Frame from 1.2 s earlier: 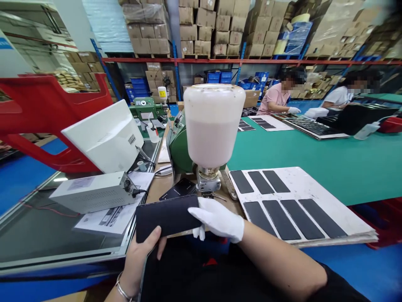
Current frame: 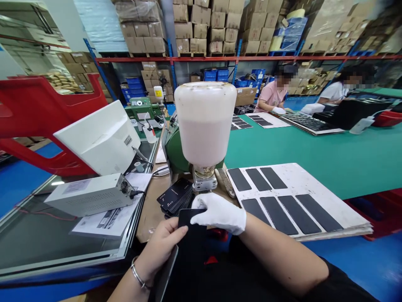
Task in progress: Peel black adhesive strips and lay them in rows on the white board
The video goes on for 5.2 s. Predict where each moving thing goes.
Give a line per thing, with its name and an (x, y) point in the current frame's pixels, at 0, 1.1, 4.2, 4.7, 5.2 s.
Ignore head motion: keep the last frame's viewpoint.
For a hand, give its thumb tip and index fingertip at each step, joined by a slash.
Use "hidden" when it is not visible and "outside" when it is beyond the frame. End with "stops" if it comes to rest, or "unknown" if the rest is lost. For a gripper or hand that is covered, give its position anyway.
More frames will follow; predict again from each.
black adhesive strip: (192, 228) (160, 218) (292, 177) stops
black adhesive strip: hidden hidden (226, 216) (230, 199) (166, 218)
left hand: (192, 232)/(194, 232) (137, 220)/(137, 236) (204, 223)/(213, 230) (214, 203)/(213, 211) (157, 229)/(155, 249)
right hand: (194, 220)/(199, 215) (178, 207)/(179, 212) (242, 207)/(240, 206) (246, 196)/(244, 202) (187, 211)/(186, 216)

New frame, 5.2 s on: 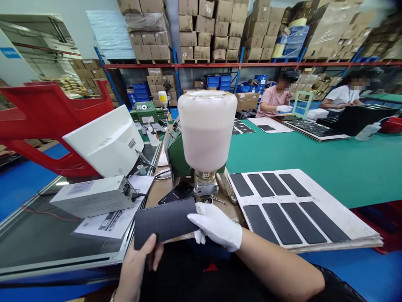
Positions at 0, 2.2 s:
black adhesive strip: (166, 222) (157, 222)
left hand: (157, 233)/(154, 253) (137, 221)/(143, 231)
right hand: (187, 215)/(186, 220) (180, 213)/(177, 215)

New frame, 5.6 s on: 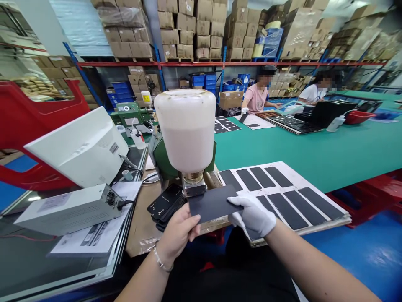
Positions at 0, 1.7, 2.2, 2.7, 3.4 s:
black adhesive strip: (215, 203) (164, 249) (216, 213) (181, 214) (199, 242)
left hand: (200, 215)/(200, 213) (157, 220)/(161, 213) (201, 221)/(202, 222) (160, 214)/(161, 222) (190, 234)/(184, 246)
right hand: (223, 198)/(235, 221) (162, 218)/(166, 225) (230, 206)/(229, 203) (197, 209)/(195, 210) (202, 244)/(199, 230)

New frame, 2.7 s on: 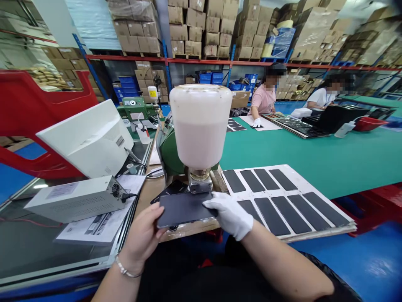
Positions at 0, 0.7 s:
black adhesive strip: (187, 209) (204, 238)
left hand: (166, 208)/(167, 216) (195, 229)/(189, 241)
right hand: (203, 205)/(200, 207) (206, 241)/(203, 226)

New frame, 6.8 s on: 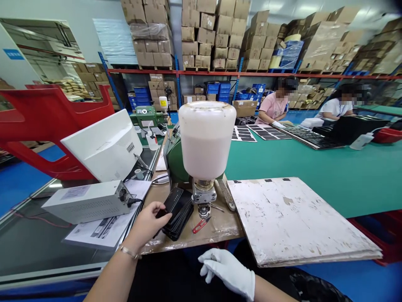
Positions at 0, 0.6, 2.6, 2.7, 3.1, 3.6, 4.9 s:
small stack of black strips: (172, 202) (189, 284) (134, 301) (149, 297) (142, 293) (134, 289) (96, 297)
black adhesive strip: hidden hidden (157, 234) (169, 234) (228, 237) (174, 251) (158, 232)
left hand: (172, 213)/(168, 211) (189, 272)/(196, 262) (149, 242)/(146, 286) (165, 240)/(159, 282) unknown
right hand: (203, 261)/(200, 262) (200, 260)/(191, 238) (178, 225)/(180, 229) (195, 228)/(194, 234) (238, 213)/(227, 218) (175, 222)/(177, 230) (177, 224)/(179, 226)

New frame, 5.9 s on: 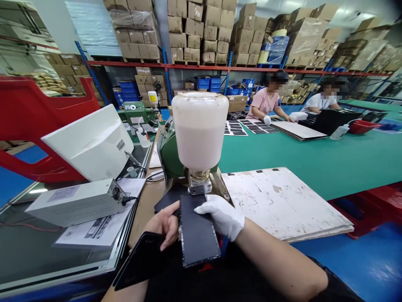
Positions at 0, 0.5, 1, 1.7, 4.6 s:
small stack of black strips: (138, 260) (139, 262) (190, 253) (188, 252) (180, 240)
black adhesive strip: (198, 229) (200, 230) (235, 182) stops
black adhesive strip: hidden hidden hidden (206, 260) (204, 228)
left hand: (164, 210)/(183, 200) (160, 220)/(177, 210) (184, 230)/(201, 232) (183, 231)/(197, 230) (197, 205)/(199, 203)
right hand: (194, 212)/(191, 208) (202, 226)/(192, 217) (233, 165)/(233, 165) (219, 248)/(219, 245) (207, 201)/(196, 200)

